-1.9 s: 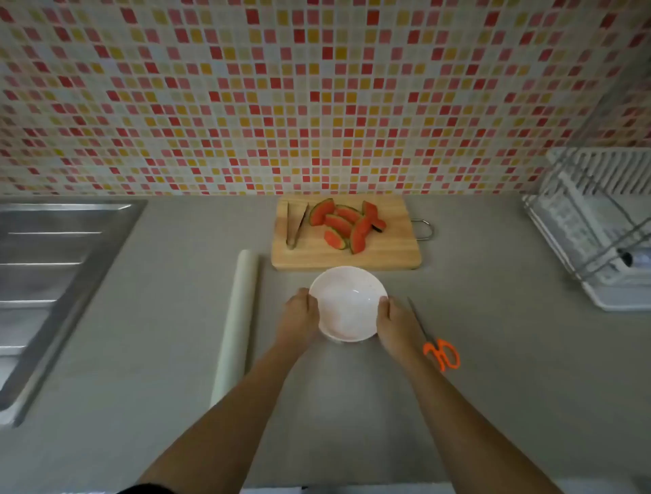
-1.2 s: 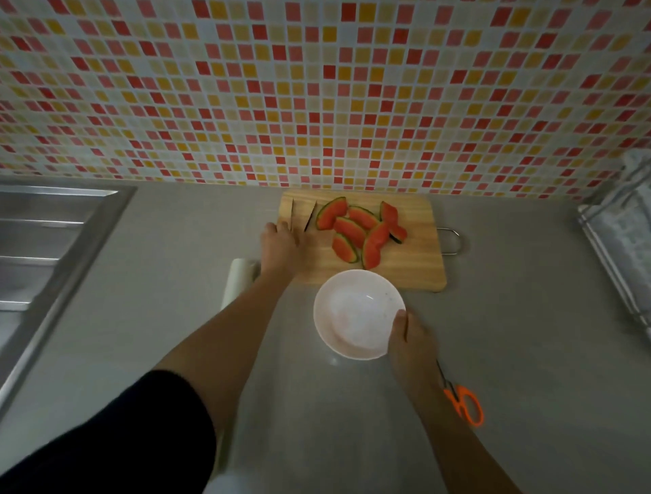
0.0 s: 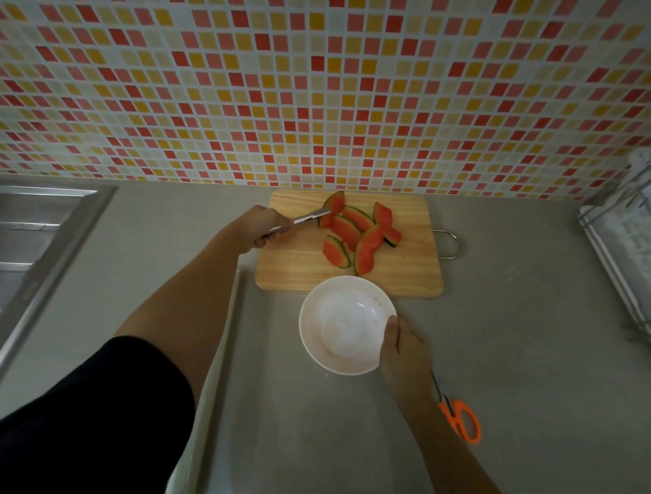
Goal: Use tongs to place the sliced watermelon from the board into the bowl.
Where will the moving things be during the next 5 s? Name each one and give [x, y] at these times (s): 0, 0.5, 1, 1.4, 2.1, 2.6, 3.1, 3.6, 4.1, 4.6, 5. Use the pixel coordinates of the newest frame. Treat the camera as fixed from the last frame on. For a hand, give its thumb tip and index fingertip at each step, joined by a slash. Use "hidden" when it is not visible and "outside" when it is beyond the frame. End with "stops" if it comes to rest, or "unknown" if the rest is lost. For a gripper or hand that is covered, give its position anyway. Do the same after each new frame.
metal tongs: [295, 222] [302, 235] [314, 296] [307, 234] [318, 232] [305, 229] [316, 319] [353, 248] [342, 254] [315, 275] [323, 309]
watermelon slice: [332, 209] [347, 228] [342, 320] stops
small watermelon slice: [336, 252] [336, 252] [336, 252] [336, 252] [328, 242] [328, 236] [346, 329] stops
long watermelon slice: [367, 250] [367, 250] [367, 250] [367, 250] [367, 250] [367, 250] [367, 250] [367, 250] [376, 254] [357, 299] [347, 348]
left hand: [289, 225]/[286, 233] [287, 236]/[287, 247] [303, 288]/[285, 289] [299, 240]/[305, 230] [308, 231]/[296, 229] [297, 231]/[295, 229] [318, 329]/[320, 317] [354, 247]/[343, 260] [337, 251]/[337, 256] [300, 268]/[301, 277] [316, 297]/[302, 296]
right hand: [393, 318]/[380, 322] [396, 316]/[380, 329] [397, 315]/[383, 338] [396, 315]/[383, 338] [395, 314]/[385, 339] [395, 314]/[383, 336] [396, 312]/[382, 337] [393, 314]/[385, 339] [392, 314]/[388, 343] [396, 313]/[382, 336] [397, 313]/[383, 337]

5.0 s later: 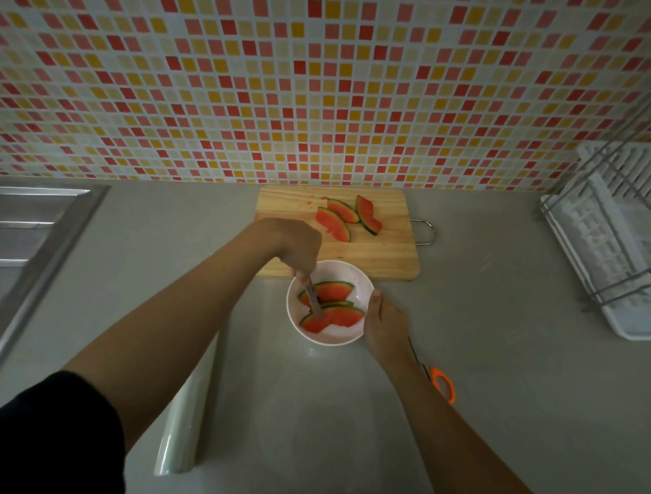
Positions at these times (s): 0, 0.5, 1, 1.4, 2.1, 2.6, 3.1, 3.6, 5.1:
metal tongs: [310, 291] [299, 210] [291, 203] [290, 230] [312, 228] [286, 232] [293, 313] [309, 205] [288, 269]
watermelon slice: [333, 224] [333, 224] [333, 224] [336, 233] [336, 231] [324, 230] [337, 324] stops
watermelon slice: [342, 211] [342, 211] [342, 211] [342, 211] [342, 211] [342, 211] [342, 211] [342, 211] [325, 287]
left hand: [303, 276]/[291, 274] [290, 212]/[288, 210] [283, 207]/[284, 206] [278, 229]/[284, 220] [302, 230]/[309, 216] [276, 247]/[280, 231] [293, 321]/[308, 304] [306, 209]/[308, 195] [277, 269]/[285, 263]

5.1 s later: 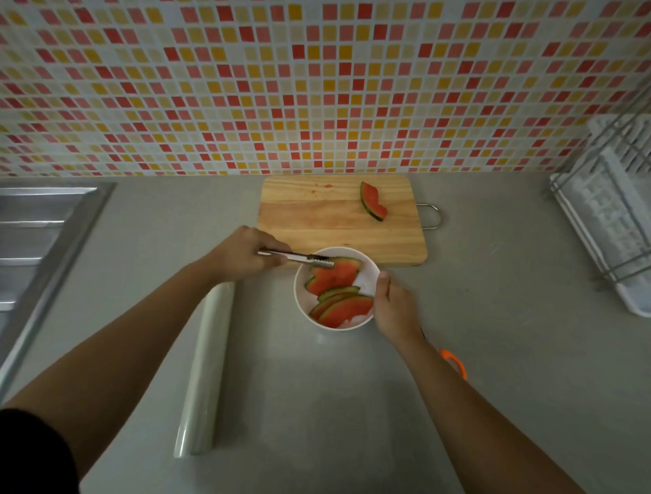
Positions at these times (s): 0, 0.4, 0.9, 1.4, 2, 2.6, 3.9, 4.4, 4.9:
white bowl: [338, 288] [337, 289] [334, 290] [335, 290] [335, 291] [337, 288] [337, 291] [339, 289] [341, 330]
metal tongs: [295, 257] [313, 210] [366, 203] [322, 203] [330, 208] [286, 275] [283, 203] [285, 216] [285, 216]
watermelon slice: [372, 202] [372, 202] [368, 200] [349, 199] [354, 203] [334, 271] [351, 336] stops
left hand: [284, 257]/[291, 251] [300, 213]/[305, 210] [355, 204]/[341, 209] [312, 210]/[312, 206] [312, 227]/[317, 209] [279, 287]/[284, 269] [282, 217]/[275, 221] [286, 246]/[289, 263] [291, 301]/[294, 327]
right hand: [386, 271]/[374, 294] [384, 271]/[373, 296] [388, 278]/[383, 273] [381, 275]/[375, 293] [382, 272]/[373, 294] [386, 270]/[373, 294] [383, 272]/[371, 295] [384, 269]/[374, 290] [387, 306]/[378, 326]

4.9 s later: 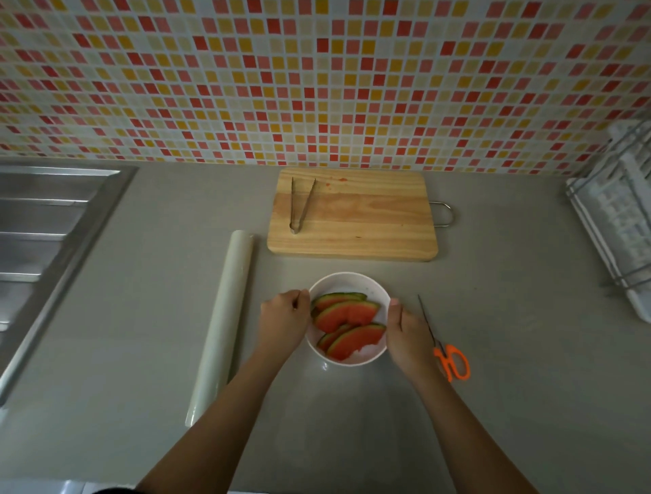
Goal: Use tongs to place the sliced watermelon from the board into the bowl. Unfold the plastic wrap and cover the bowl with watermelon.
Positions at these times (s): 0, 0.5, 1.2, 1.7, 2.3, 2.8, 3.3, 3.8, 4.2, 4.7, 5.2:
roll of plastic wrap: [222, 324] [226, 321] [277, 288] [349, 280] [351, 286] [350, 288] [340, 265] [340, 239] [337, 216] [321, 191] [323, 221]
left hand: [302, 287]/[304, 312] [220, 282]/[218, 306] [279, 243]/[277, 253] [360, 241]/[363, 246] [357, 246]/[361, 243] [346, 236]/[368, 243] [335, 219]/[356, 235] [332, 195]/[351, 210] [324, 171]/[347, 198] [303, 149]/[327, 171] [314, 169]/[336, 195]
right hand: [395, 298]/[386, 318] [396, 296]/[386, 307] [385, 257]/[370, 284] [380, 204]/[379, 206] [402, 182]/[396, 192] [402, 201]/[390, 216] [369, 235]/[366, 258] [366, 253]/[365, 265] [359, 266]/[363, 271] [362, 277]/[367, 279] [399, 269]/[373, 279]

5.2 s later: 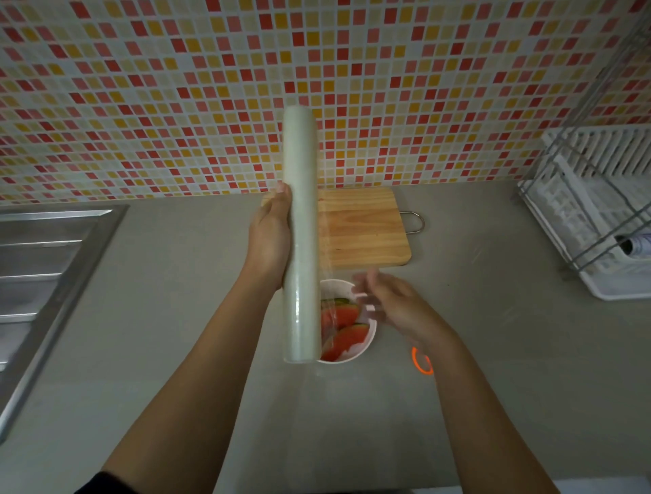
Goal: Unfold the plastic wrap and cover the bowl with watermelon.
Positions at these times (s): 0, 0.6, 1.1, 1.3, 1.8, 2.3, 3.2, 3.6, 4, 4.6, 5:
roll of plastic wrap: [302, 234] [307, 283] [322, 300] [321, 302] [326, 308] [323, 308] [303, 314] [296, 316] [286, 323] [278, 331] [279, 330]
left hand: [288, 188]/[310, 209] [299, 225]/[315, 247] [313, 252]/[332, 275] [314, 252]/[329, 270] [320, 256]/[334, 272] [342, 263]/[320, 278] [305, 280]/[311, 297] [309, 285]/[299, 296] [304, 290]/[283, 300] [286, 298]/[275, 313] [288, 299]/[275, 313]
right hand: [369, 266]/[349, 280] [338, 239]/[327, 262] [367, 252]/[354, 266] [371, 250]/[352, 270] [366, 219]/[361, 224] [364, 261]/[352, 269] [381, 270]/[368, 273] [378, 277]/[365, 280] [377, 283]/[363, 286] [375, 287]/[357, 292] [371, 300]/[376, 285]

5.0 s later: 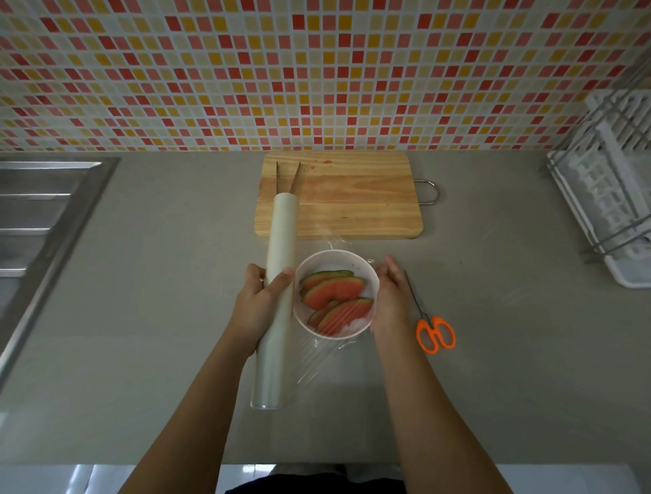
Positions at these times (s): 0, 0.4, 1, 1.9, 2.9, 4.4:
white bowl: [337, 294] [337, 294] [336, 295] [336, 294] [341, 273] [342, 273]
roll of plastic wrap: [277, 301] [278, 299] [276, 307] [269, 299] [271, 276] [267, 278]
left hand: [288, 269]/[274, 283] [290, 267]/[276, 280] [277, 275]/[282, 291] [267, 308]/[266, 318] [269, 315]/[275, 317] [259, 322]/[270, 340]
right hand: [377, 274]/[383, 258] [390, 261]/[375, 248] [378, 266]/[360, 272] [381, 264]/[365, 272] [382, 241]/[369, 251] [413, 275]/[409, 276]

